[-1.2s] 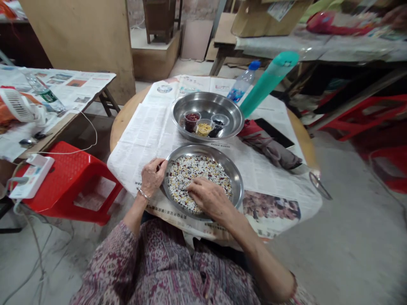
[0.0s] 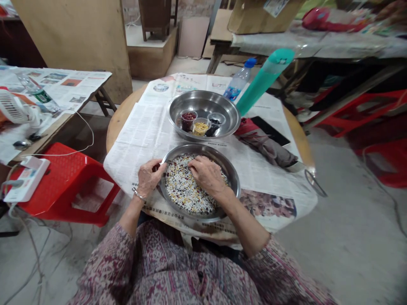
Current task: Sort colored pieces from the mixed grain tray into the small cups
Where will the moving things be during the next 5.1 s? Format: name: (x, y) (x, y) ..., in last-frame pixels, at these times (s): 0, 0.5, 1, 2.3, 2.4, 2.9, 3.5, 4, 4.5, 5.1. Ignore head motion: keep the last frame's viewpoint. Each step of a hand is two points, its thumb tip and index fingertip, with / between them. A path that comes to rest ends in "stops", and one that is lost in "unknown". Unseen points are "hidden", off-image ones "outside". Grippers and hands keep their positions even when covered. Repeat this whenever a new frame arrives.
left hand: (165, 164)/(166, 163) (165, 164)/(165, 163) (170, 164)/(172, 161) (204, 156)/(203, 159) (204, 156)/(202, 159) (200, 159)/(201, 160) (194, 164)/(196, 166) (182, 179)/(187, 179) (184, 181)/(187, 178) (183, 182)/(187, 179)
right hand: (191, 167)/(188, 169) (205, 174)/(201, 174) (212, 201)/(211, 199) (215, 204)/(209, 196) (215, 204)/(209, 196) (215, 204)/(210, 196) (215, 205)/(209, 197) (215, 205)/(210, 198) (210, 198)/(208, 195) (191, 181)/(191, 181)

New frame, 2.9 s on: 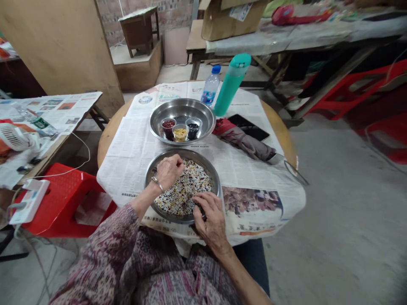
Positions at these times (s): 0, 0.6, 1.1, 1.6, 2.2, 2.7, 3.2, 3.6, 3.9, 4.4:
small handful of red beans: hidden (168, 183) hidden hidden hidden hidden (165, 198) hidden hidden hidden
left hand: (182, 165)/(183, 166) (173, 171)/(175, 173) (165, 186)/(169, 185) (166, 188)/(169, 185) (166, 189)/(169, 186) (165, 189)/(169, 186) (164, 187)/(171, 185) (156, 187)/(162, 189) (158, 196)/(164, 191) (155, 198)/(162, 192)
right hand: (198, 207)/(191, 199) (198, 207)/(191, 201) (197, 207)/(192, 201) (191, 201)/(189, 198) (177, 187)/(177, 187) (177, 186)/(176, 187) (177, 187)/(175, 187) (185, 190)/(183, 189) (178, 182)/(176, 182) (177, 182)/(175, 183)

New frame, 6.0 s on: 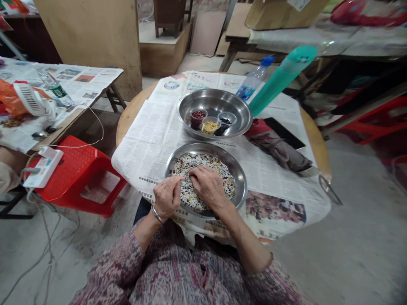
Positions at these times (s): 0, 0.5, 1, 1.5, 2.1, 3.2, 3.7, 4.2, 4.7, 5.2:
small handful of red beans: hidden (181, 184) (187, 189) hidden hidden (178, 192) (184, 195) (173, 204) (173, 203) (179, 190)
left hand: (178, 184)/(186, 179) (183, 171)/(188, 173) (186, 174)/(194, 174) (178, 181)/(178, 180) (176, 182)/(176, 181) (176, 180)/(183, 178) (180, 182)/(188, 181) (176, 184)/(177, 192) (175, 184)/(176, 191) (176, 178)/(183, 175)
right hand: (193, 176)/(189, 176) (203, 173)/(198, 173) (197, 180)/(191, 177) (185, 163)/(181, 160) (184, 163)/(180, 164) (183, 164)/(180, 165) (188, 176)/(187, 176) (175, 172)/(172, 172) (183, 168)/(180, 170) (190, 170)/(189, 170)

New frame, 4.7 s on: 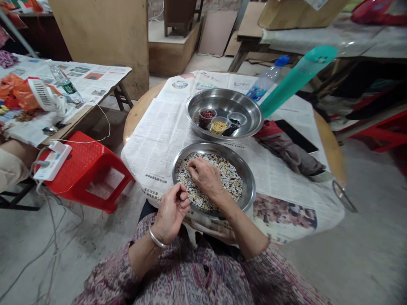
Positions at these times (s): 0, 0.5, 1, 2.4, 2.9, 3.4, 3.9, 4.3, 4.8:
small handful of red beans: (180, 201) (187, 188) (188, 186) (188, 191) stops
left hand: (183, 182)/(183, 189) (184, 176)/(191, 174) (186, 175)/(195, 172) (187, 179)/(193, 176) (184, 182)/(191, 179) (184, 182)/(191, 178) (186, 178)/(193, 176) stops
right hand: (190, 167)/(187, 169) (199, 168)/(197, 169) (197, 177)/(195, 177) (197, 169)/(194, 169) (188, 159)/(186, 161) (192, 160)/(190, 161) (197, 167)/(195, 167) (192, 164)/(188, 165) (200, 169)/(198, 170)

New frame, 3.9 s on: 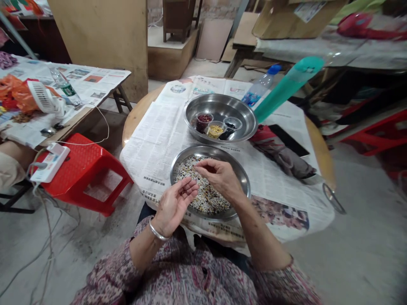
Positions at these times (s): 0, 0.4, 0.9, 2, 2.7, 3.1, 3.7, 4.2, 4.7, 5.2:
left hand: (184, 180)/(191, 179) (183, 181)/(191, 179) (184, 181)/(192, 179) (172, 175)/(166, 186) (171, 175)/(165, 186) (171, 175)/(164, 186) (171, 136)/(170, 149) (213, 82)/(214, 102) (213, 84)/(220, 97) (211, 93)/(213, 95)
right hand: (195, 169)/(193, 169) (190, 166)/(186, 167) (197, 171)/(195, 173) (229, 203)/(219, 195) (228, 202)/(221, 196) (228, 202)/(220, 195) (229, 202)/(222, 194) stops

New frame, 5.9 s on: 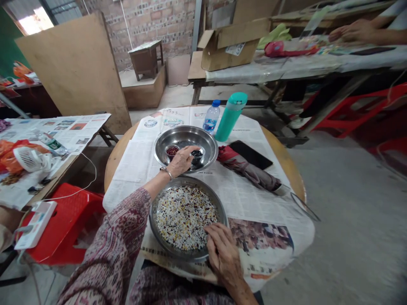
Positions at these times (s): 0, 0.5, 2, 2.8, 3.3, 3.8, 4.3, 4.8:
left hand: (193, 155)/(201, 150) (171, 178)/(175, 174) (162, 190)/(164, 186) stops
right hand: (211, 238)/(202, 229) (210, 238)/(202, 229) (182, 214)/(176, 211) (184, 199)/(180, 198) (181, 200)/(180, 202) (182, 202)/(179, 202) (182, 201)/(179, 201) (187, 202)/(187, 198)

